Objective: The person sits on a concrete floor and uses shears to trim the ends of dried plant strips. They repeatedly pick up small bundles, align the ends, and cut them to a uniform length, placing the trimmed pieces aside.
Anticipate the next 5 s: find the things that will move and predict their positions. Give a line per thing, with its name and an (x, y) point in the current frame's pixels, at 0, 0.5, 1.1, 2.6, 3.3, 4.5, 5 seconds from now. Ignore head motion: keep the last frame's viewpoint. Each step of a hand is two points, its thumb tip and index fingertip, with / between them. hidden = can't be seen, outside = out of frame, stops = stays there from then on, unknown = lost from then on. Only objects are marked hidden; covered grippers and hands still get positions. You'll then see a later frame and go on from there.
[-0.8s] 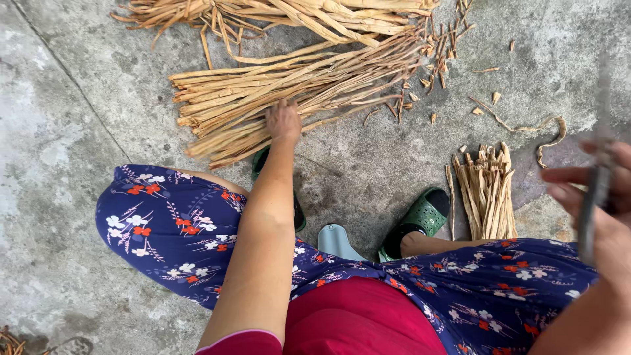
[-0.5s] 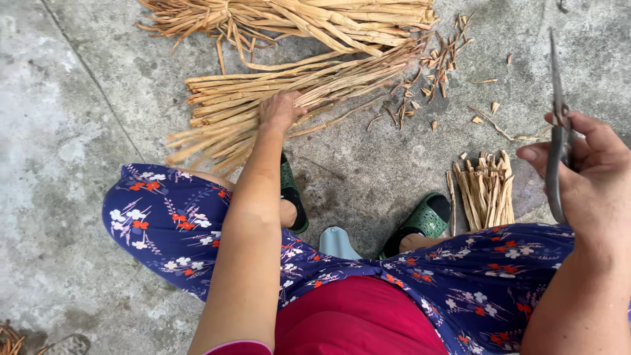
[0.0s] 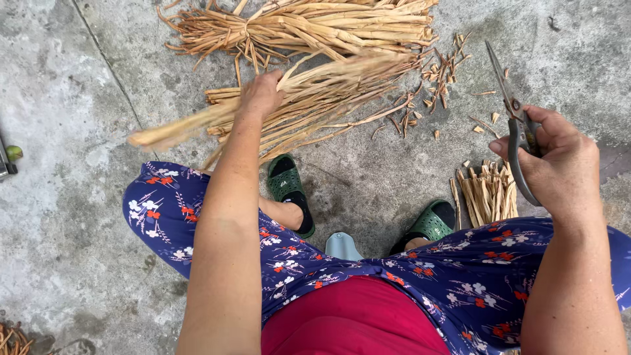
metal shears with dark handles: (516, 116) (509, 115) (511, 112) (519, 106) (484, 134) (520, 117) (522, 120)
small bunch of dried plant strips: (276, 91) (286, 71) (347, 76) (335, 45) (342, 54) (385, 69) (378, 71)
left hand: (290, 97)/(283, 80) (305, 76)/(305, 68) (376, 91)/(369, 77) (356, 75)/(359, 72) (365, 80)/(369, 82) (371, 92)/(373, 102) (367, 96)/(365, 109)
right hand: (497, 144)/(522, 114) (490, 142)/(518, 114) (490, 141)/(520, 112) (486, 132)/(503, 93) (459, 150)/(467, 126) (486, 136)/(505, 107) (487, 133)/(507, 111)

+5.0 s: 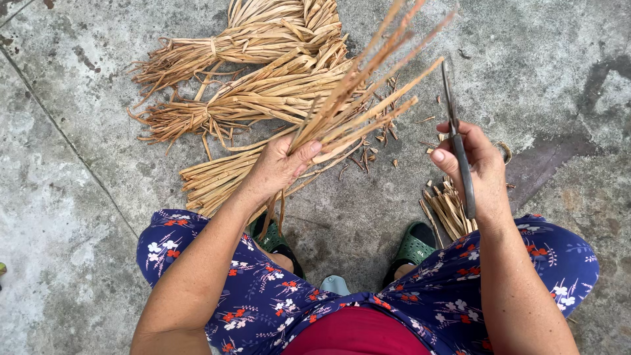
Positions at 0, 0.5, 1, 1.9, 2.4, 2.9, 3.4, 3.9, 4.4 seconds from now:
metal shears with dark handles: (456, 136) (450, 140) (440, 151) (428, 155) (417, 162) (427, 164) (471, 138) (465, 139) (462, 148)
small bunch of dried plant strips: (325, 122) (334, 124) (338, 134) (335, 131) (342, 137) (337, 132) (346, 147) (336, 137) (329, 134)
left hand: (320, 145)/(323, 155) (321, 149)/(328, 156) (327, 157)/(326, 166) (317, 142)/(327, 160) (324, 142)/(328, 167) (316, 133)/(328, 156) (322, 148)/(329, 163) (319, 142)/(320, 150) (320, 143)/(324, 123)
right hand: (430, 153)/(442, 131) (427, 159)/(438, 143) (417, 167)/(429, 144) (407, 181)/(423, 151) (399, 185)/(420, 148) (406, 178)/(425, 150) (440, 155)/(453, 129) (444, 157)/(454, 139) (428, 162)/(445, 145)

